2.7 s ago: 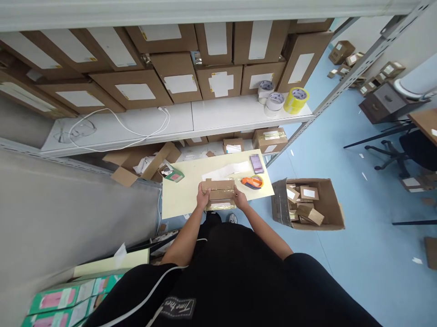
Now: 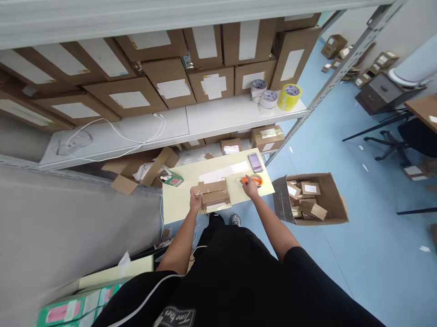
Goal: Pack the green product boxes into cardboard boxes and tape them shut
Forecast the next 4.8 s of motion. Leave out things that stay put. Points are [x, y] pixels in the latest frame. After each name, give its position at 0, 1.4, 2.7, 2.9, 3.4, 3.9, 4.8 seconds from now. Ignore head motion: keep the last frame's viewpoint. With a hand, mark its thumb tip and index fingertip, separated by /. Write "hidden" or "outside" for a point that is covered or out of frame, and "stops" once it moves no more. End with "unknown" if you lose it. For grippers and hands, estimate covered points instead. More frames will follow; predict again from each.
orange tape dispenser: [252, 181] [217, 193] [216, 194] [215, 196] [215, 195] [214, 194] [209, 194]
left hand: [201, 192]/[194, 186] [201, 193]/[194, 187] [195, 185]/[200, 182] [205, 189]/[199, 181] [196, 189]/[197, 181] [194, 187]/[192, 180] [192, 196]/[190, 199]
right hand: [244, 185]/[245, 176] [217, 199]/[218, 190] [216, 201]/[216, 192] [215, 202]/[215, 191] [215, 202]/[215, 192] [215, 200]/[215, 191] [207, 194]/[217, 193]

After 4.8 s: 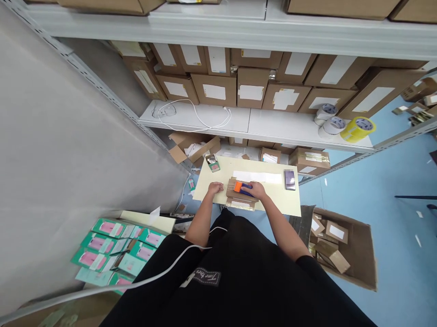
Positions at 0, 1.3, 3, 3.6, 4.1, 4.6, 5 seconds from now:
small cardboard box: [240, 195] [240, 195] [244, 191] [242, 193] [246, 182] [242, 188] [246, 185]
orange tape dispenser: [242, 188] [244, 189] [281, 200] stops
left hand: [226, 183]/[223, 186] [233, 193]/[232, 179] [236, 193]/[232, 179] unknown
right hand: [241, 187]/[248, 191] [241, 188]/[250, 189] [261, 188]/[261, 191] [253, 191]/[255, 188] [261, 178]/[263, 178] [251, 199]/[255, 191] [254, 201]/[262, 187]

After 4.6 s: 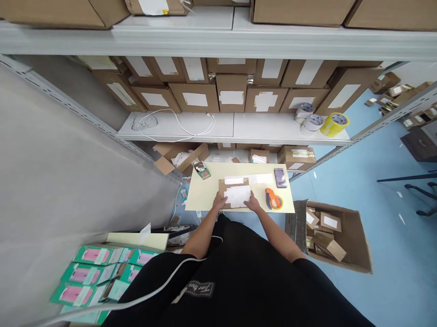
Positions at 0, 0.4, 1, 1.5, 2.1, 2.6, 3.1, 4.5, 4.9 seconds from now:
small cardboard box: [235, 193] [238, 190] [237, 187] [237, 191] [230, 202] [209, 236] outside outside outside
left hand: [228, 197]/[221, 191] [230, 200]/[217, 186] [232, 196]/[233, 191] [229, 202]/[229, 201] [219, 218]/[220, 218] [199, 257]/[200, 257] outside outside outside
right hand: [245, 202]/[248, 194] [248, 204]/[254, 190] [244, 195]/[241, 191] [252, 203]/[248, 192] [236, 197]/[234, 184] [207, 219]/[209, 219] outside/[146, 314] outside outside

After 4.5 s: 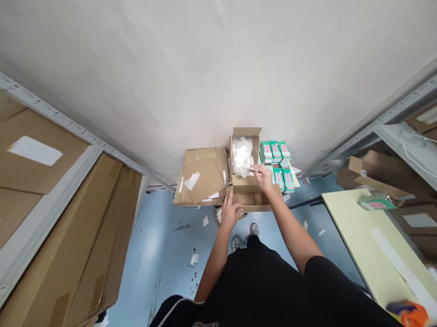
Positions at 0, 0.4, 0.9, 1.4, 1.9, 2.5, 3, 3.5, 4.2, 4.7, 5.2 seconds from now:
small cardboard box: [249, 198] [266, 199] [341, 225] [412, 256] [397, 235] [396, 234] [396, 234] [396, 234] [398, 237] [413, 240] [424, 251]
green product box: [377, 202] [377, 202] [377, 202] [377, 202] [377, 202] [366, 191] [370, 189] [400, 238] [372, 237] [381, 239] [381, 245]
white paper padding: [246, 170] [261, 203] [336, 226] [414, 256] [417, 235] [410, 225] [410, 225] [410, 225] [400, 232] [412, 235] [421, 248]
left hand: [241, 211]/[242, 208] [253, 213]/[253, 211] [315, 228]/[317, 226] [368, 239]/[371, 239] [365, 224]/[370, 225] [387, 187]/[376, 180] [383, 178]/[383, 173] [413, 212]/[409, 207] [362, 228]/[372, 226] [376, 228]/[372, 230] [378, 242]/[374, 242]
right hand: [253, 170]/[249, 169] [266, 209]/[265, 194] [361, 231]/[362, 220] outside [424, 237]/[423, 234] [387, 187]/[383, 186] [394, 197]/[393, 200] outside/[428, 251] [409, 249]/[418, 256] [416, 256]/[430, 258] [435, 271]/outside

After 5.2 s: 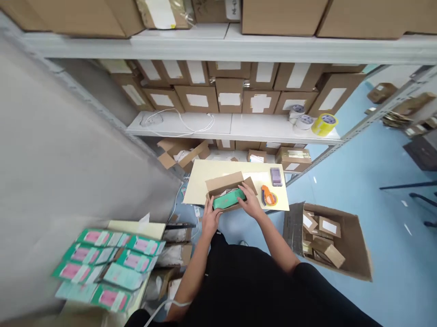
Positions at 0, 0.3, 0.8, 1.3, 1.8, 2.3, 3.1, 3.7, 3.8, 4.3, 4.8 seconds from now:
small cardboard box: [228, 193] [218, 222] [162, 307] outside outside outside outside [217, 218] [221, 212] [226, 189] [224, 191]
green product box: [229, 199] [221, 226] [176, 297] outside outside outside outside [219, 223] [222, 216] [226, 193] [227, 194]
white paper padding: [226, 193] [218, 219] [160, 306] hidden hidden hidden hidden hidden hidden hidden hidden
white paper padding: hidden hidden hidden hidden outside outside outside [217, 221] [221, 214] [227, 191] [228, 192]
left hand: [221, 212]/[222, 212] [214, 243]/[217, 242] outside/[178, 324] outside outside outside outside [209, 238]/[212, 238] [212, 230]/[215, 230] [216, 200]/[218, 201] [212, 197]/[207, 186]
right hand: [239, 198]/[237, 186] [232, 217]/[227, 208] [176, 284]/[164, 278] outside outside outside outside [237, 215]/[235, 203] [241, 209]/[241, 198] [239, 202]/[240, 190] [241, 204]/[251, 197]

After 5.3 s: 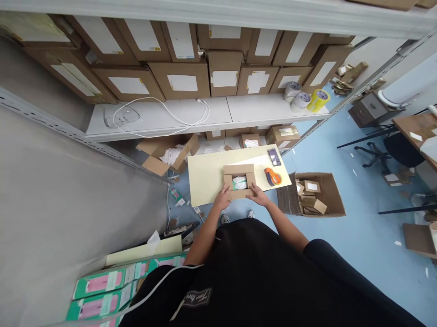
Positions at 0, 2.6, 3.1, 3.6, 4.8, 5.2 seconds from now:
small cardboard box: [239, 182] [253, 177] [254, 177] [254, 177] [264, 176] [264, 175]
orange tape dispenser: [272, 177] [270, 175] [283, 166] [270, 172] [275, 180] [274, 180]
left hand: [231, 201]/[230, 186] [244, 175]/[241, 178] [245, 175]/[240, 177] [247, 176]/[238, 175] [275, 175]/[273, 176] [272, 167]/[271, 173]
right hand: [247, 196]/[249, 185] [267, 182]/[268, 177] [282, 171]/[279, 169] [275, 178]/[272, 177] [280, 187]/[275, 183] [280, 187]/[274, 184]

